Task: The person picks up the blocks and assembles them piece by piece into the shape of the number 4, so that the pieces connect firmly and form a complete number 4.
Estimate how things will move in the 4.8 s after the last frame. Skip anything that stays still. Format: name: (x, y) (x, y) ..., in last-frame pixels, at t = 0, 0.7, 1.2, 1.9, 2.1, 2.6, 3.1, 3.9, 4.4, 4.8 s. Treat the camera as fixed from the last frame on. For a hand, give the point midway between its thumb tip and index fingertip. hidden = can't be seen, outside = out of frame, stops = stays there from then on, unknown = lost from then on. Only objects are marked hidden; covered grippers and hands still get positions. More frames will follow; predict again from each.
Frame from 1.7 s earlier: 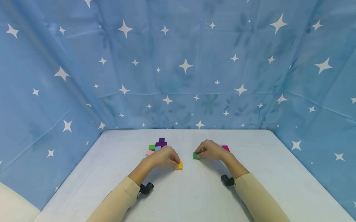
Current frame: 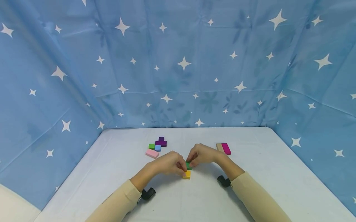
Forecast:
left hand: (189, 176) (189, 177) (189, 177) (188, 177) (188, 177) (187, 177) (186, 177) (173, 150) (167, 144) (163, 143)

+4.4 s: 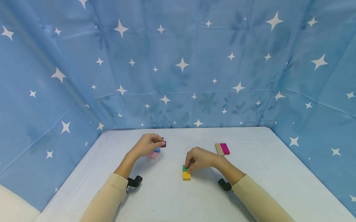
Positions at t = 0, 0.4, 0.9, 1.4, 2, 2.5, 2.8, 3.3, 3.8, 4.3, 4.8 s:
light blue block: (157, 150) (157, 150) (157, 149) (157, 149) (158, 150) (159, 150) (159, 150) (161, 151) (165, 153) (170, 156) (173, 158)
left hand: (167, 144) (162, 144) (160, 147) (160, 148) (160, 148) (162, 148) (162, 148) (165, 150) (169, 152) (173, 154) (177, 156)

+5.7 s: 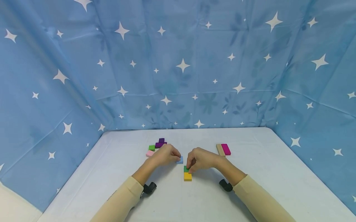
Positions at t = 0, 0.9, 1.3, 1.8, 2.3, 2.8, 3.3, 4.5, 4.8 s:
light blue block: (180, 160) (183, 162) (184, 162) (185, 162) stops
left hand: (184, 159) (185, 161) (185, 161) (186, 162) (186, 162) (187, 163) stops

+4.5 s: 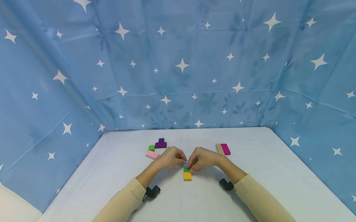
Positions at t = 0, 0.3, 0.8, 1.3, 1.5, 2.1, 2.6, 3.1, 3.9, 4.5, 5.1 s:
right hand: (192, 172) (191, 172) (192, 172) (191, 172) (191, 172) (192, 171) (196, 159) (200, 156) (219, 145) (222, 147) (223, 149)

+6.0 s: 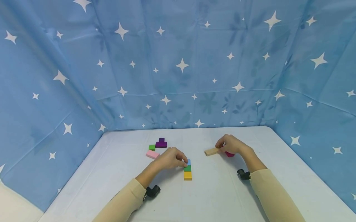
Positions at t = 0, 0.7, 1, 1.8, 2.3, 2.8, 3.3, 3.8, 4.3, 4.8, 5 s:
long natural wood block: (212, 151) (208, 153) (206, 153) (203, 155) (201, 155) (199, 155) (197, 156) (195, 156) (194, 157) stops
right hand: (220, 151) (216, 152) (214, 153) (210, 155) (208, 156) (207, 156) (204, 157) (202, 158) (202, 158) stops

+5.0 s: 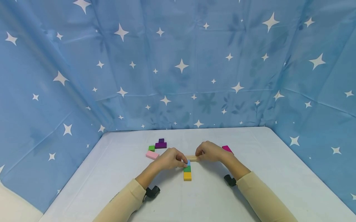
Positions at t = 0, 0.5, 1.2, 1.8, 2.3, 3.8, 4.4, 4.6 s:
left hand: (190, 167) (190, 167) (190, 166) (189, 162) (183, 154) (162, 141) (162, 143) (162, 144)

